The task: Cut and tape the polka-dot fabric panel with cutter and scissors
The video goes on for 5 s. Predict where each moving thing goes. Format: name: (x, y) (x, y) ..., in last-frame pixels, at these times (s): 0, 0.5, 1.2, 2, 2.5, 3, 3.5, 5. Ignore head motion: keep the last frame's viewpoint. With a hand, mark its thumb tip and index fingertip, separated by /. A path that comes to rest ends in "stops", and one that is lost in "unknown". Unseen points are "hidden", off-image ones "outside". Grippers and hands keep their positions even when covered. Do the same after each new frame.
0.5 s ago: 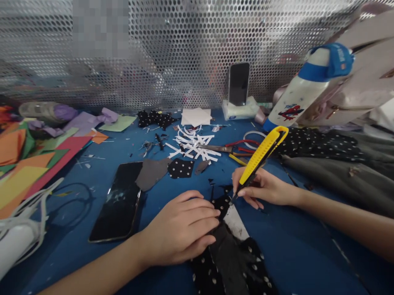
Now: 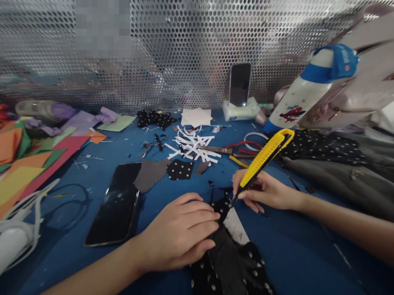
yellow utility knife: (263, 161) (262, 160) (267, 163) (271, 160) (271, 161) (275, 162) (290, 183) (293, 190)
black polka-dot fabric panel with gray strip: (229, 256) (229, 257) (230, 255) (230, 245) (230, 247) (230, 247) (230, 247) (229, 250)
left hand: (217, 244)/(224, 229) (216, 241)/(223, 228) (217, 241)/(224, 227) (220, 241)/(224, 225) (221, 241)/(223, 227) (220, 245)/(223, 228) (220, 242)/(223, 222) (218, 235)/(223, 214)
right hand: (238, 196)/(237, 192) (237, 194)/(238, 192) (239, 199)/(239, 196) (241, 194)/(240, 193) (242, 194)/(240, 192) (243, 195)/(238, 192) (244, 202)/(243, 200) (248, 201)/(250, 206)

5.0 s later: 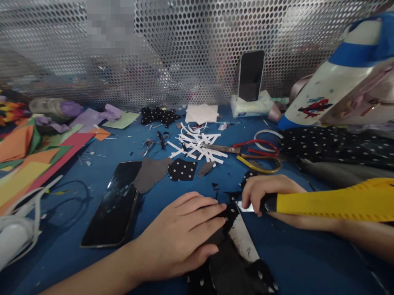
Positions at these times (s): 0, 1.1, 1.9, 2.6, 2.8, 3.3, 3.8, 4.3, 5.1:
yellow utility knife: (320, 203) (311, 163) (286, 182) (283, 180) (282, 180) (284, 183) (285, 184) (282, 177) (279, 179)
black polka-dot fabric panel with gray strip: (234, 270) outside (234, 282) (234, 286) (234, 285) (235, 288) (234, 289) (234, 288) outside
left hand: (221, 250)/(229, 223) (218, 251)/(226, 235) (219, 252)/(227, 233) (219, 252)/(228, 235) (219, 252)/(228, 235) (218, 252)/(227, 234) (219, 252)/(227, 236) (219, 251)/(228, 236) (218, 249)/(228, 240)
right hand: (259, 212)/(261, 218) (265, 174)/(261, 196) (228, 221)/(239, 217) (229, 221)/(239, 217) (228, 222)/(239, 218) (224, 221)/(239, 220) (227, 215)/(238, 218) (226, 214)/(240, 212) (227, 214)/(238, 212)

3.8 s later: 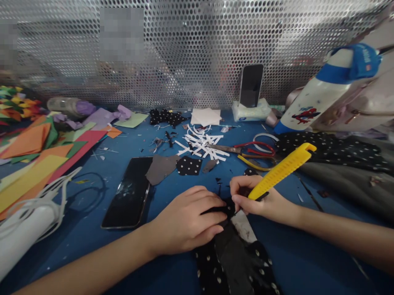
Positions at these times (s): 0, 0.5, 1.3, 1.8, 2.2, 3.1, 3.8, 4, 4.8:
yellow utility knife: (278, 175) (275, 169) (273, 170) (273, 170) (269, 168) (274, 171) (277, 170) (280, 174) (282, 176)
black polka-dot fabric panel with gray strip: (236, 257) (235, 256) (241, 279) (243, 286) (240, 270) (236, 257) (241, 253) (243, 254) (245, 256)
right hand: (230, 201)/(239, 204) (229, 200)/(240, 199) (230, 198)/(239, 199) (230, 199)/(240, 199) (228, 204)/(242, 200) (236, 215)/(243, 206) (240, 212)/(246, 207) (239, 216)/(247, 209) (239, 219)/(246, 210)

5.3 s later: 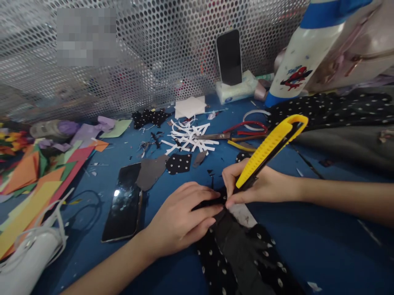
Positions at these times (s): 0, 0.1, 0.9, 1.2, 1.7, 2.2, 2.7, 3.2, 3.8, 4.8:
yellow utility knife: (267, 154) (268, 150) (293, 170) (265, 146) (270, 154) (264, 148) (273, 151) (262, 138) (252, 144) (282, 151)
black polka-dot fabric panel with gray strip: (241, 252) (241, 252) (239, 252) (238, 250) (235, 250) (236, 249) (238, 248) (241, 253) (256, 253) (261, 246)
left hand: (213, 220)/(225, 211) (214, 220)/(226, 211) (213, 218)/(223, 210) (212, 217)/(225, 209) (212, 217)/(223, 208) (212, 218)/(222, 208) (212, 218)/(223, 208) (202, 210)/(215, 208) (205, 216)/(218, 209) (214, 226)/(224, 214)
right hand: (228, 211)/(237, 201) (228, 207)/(237, 197) (225, 213)/(237, 209) (227, 201)/(235, 191) (229, 210)/(234, 203) (228, 202)/(234, 194) (228, 208)/(235, 200) (227, 175)/(238, 177) (223, 187)/(236, 188) (224, 187)/(233, 188)

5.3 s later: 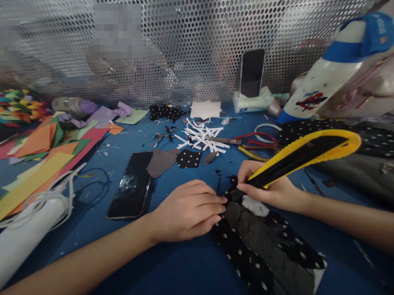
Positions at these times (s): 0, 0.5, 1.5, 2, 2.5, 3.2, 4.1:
yellow utility knife: (297, 159) (316, 179) (307, 165) (312, 160) (310, 167) (313, 170) (318, 172)
right hand: (236, 185)/(245, 188) (236, 193)/(247, 197) (236, 190)/(248, 194) (239, 189)/(251, 193) (237, 193)/(249, 196) (236, 193)/(247, 195) (266, 171)/(269, 192)

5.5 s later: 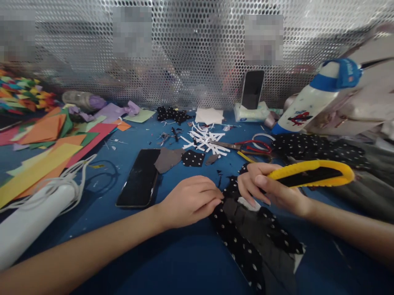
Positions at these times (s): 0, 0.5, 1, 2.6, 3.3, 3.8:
yellow utility knife: (305, 175) (284, 160) hidden (297, 153) (302, 149) (308, 167)
black polka-dot fabric panel with gray strip: (255, 233) (264, 246) (264, 246) hidden (268, 221) (267, 220)
left hand: (220, 200)/(227, 198) (342, 173)/(356, 145) outside/(313, 194) unknown
right hand: (255, 175)/(265, 191) (244, 177)/(256, 191) unknown

